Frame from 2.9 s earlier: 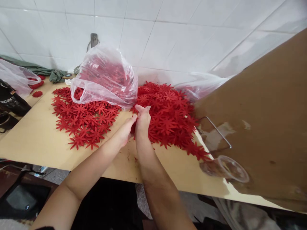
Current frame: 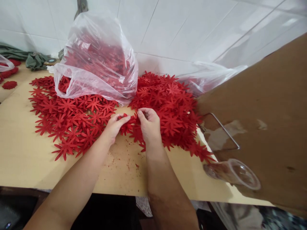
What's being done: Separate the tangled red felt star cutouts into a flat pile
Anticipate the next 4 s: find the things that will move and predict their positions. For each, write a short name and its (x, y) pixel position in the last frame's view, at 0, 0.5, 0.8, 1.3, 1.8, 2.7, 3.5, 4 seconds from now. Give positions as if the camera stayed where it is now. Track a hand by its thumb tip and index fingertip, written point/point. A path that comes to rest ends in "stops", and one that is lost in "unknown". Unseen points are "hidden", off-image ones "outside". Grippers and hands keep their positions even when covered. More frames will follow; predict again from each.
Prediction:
stack of red felt star cutouts: (127, 124) (129, 127) (131, 128) (126, 124) (126, 126) (133, 127) (133, 128) (130, 125)
left hand: (131, 117)/(129, 117) (135, 121)/(131, 119) (137, 121)/(134, 120) (128, 118)/(127, 117) (129, 118)/(129, 118) (136, 121)/(138, 114) (136, 120)/(137, 119) (132, 116)/(132, 117)
right hand: (138, 110)/(139, 112) (140, 109)/(140, 111) (141, 109)/(141, 112) (131, 116)/(133, 115) (135, 113)/(136, 115) (137, 118)/(143, 122) (141, 122)/(141, 117) (173, 110)/(179, 106)

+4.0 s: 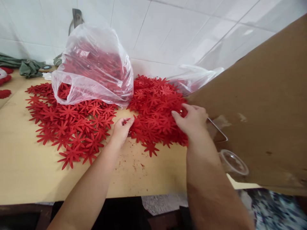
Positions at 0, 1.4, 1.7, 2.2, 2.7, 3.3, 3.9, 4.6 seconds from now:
stack of red felt star cutouts: (132, 127) (136, 126) (135, 122) (137, 128) (135, 127) (139, 124) (136, 126) (135, 122)
left hand: (134, 119)/(133, 119) (137, 121)/(137, 122) (138, 124)/(136, 119) (136, 121)/(135, 121) (135, 120)/(134, 121) (137, 120)/(137, 118) (137, 118)/(136, 119) (133, 123)/(133, 115)
right hand: (171, 111)/(175, 107) (139, 121)/(138, 124) (138, 120)/(137, 120) (150, 114)/(150, 119) (171, 109)/(182, 101) (142, 119)/(147, 125) (136, 123)/(140, 127) (134, 123)/(136, 119)

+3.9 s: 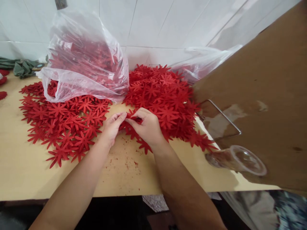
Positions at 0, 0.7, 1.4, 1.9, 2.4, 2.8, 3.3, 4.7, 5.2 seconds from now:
stack of red felt star cutouts: (127, 122) (126, 118) (126, 121) (122, 127) (128, 122) (126, 122) (132, 120) stops
left hand: (126, 113)/(127, 114) (123, 119)/(124, 110) (126, 118)/(123, 115) (121, 119)/(123, 119) (131, 118)/(130, 117) (127, 117)/(127, 118) (129, 119)/(128, 122) stops
right hand: (126, 119)/(130, 123) (125, 118)/(127, 114) (138, 110)/(138, 113) (142, 106)/(146, 118) (136, 109)/(139, 120) (145, 105)/(144, 113) (165, 99)/(162, 106) (130, 115)/(133, 118) (134, 112)/(134, 113)

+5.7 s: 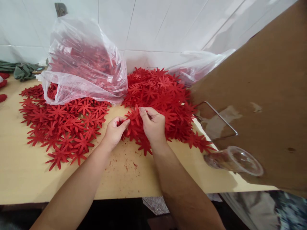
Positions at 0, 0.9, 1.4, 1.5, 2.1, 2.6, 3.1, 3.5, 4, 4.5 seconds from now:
red felt star cutout: (136, 116) (145, 112) (147, 110) (146, 114) (140, 113) (134, 115) (154, 108) (174, 100) hidden hidden
left hand: (131, 120)/(127, 123) (126, 118)/(123, 122) (125, 119)/(123, 122) (124, 120)/(122, 122) (133, 122)/(132, 123) (133, 121)/(131, 121) (132, 123)/(132, 126) (133, 123)/(131, 126) (134, 123)/(132, 126) (130, 121)/(128, 125)
right hand: (141, 109)/(137, 112) (144, 110)/(148, 110) (145, 106)/(150, 111) (146, 105)/(150, 111) (141, 110)/(145, 109) (134, 113)/(137, 113) (153, 106)/(157, 106) (176, 102)/(192, 95) (164, 105)/(164, 102) (130, 117)/(130, 116)

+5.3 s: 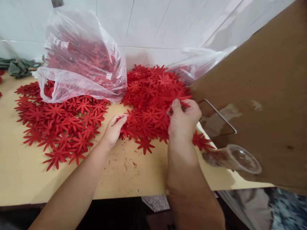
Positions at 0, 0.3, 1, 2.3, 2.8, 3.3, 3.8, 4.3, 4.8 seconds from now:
red felt star cutout: hidden hidden (137, 115) (186, 104) (196, 103) stops
red felt star cutout: hidden hidden hidden hidden hidden hidden hidden (141, 110) (150, 108)
left hand: (126, 117)/(129, 117) (121, 116)/(128, 114) (129, 117)/(129, 118) (123, 112)/(129, 117) (118, 111)/(123, 113) (127, 121)/(126, 113) (128, 119)/(126, 117) (130, 122)/(127, 116) (132, 119)/(129, 116)
right hand: (176, 98)/(174, 100) (168, 102)/(183, 87) (141, 108)/(141, 111) (167, 100)/(166, 97) (122, 123)/(122, 114) (134, 110)/(134, 118) (137, 113)/(139, 106) (142, 106)/(142, 112) (150, 103)/(152, 109)

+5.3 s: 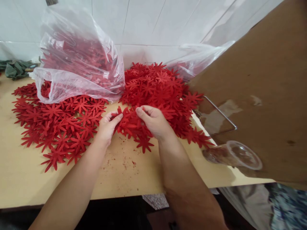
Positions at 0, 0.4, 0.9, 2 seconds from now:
left hand: (125, 115)/(122, 114) (128, 117)/(126, 113) (130, 118)/(126, 121) (132, 119)/(128, 120)
right hand: (136, 109)/(140, 118) (129, 115)/(130, 117) (141, 109)/(146, 99) (133, 109)/(132, 117)

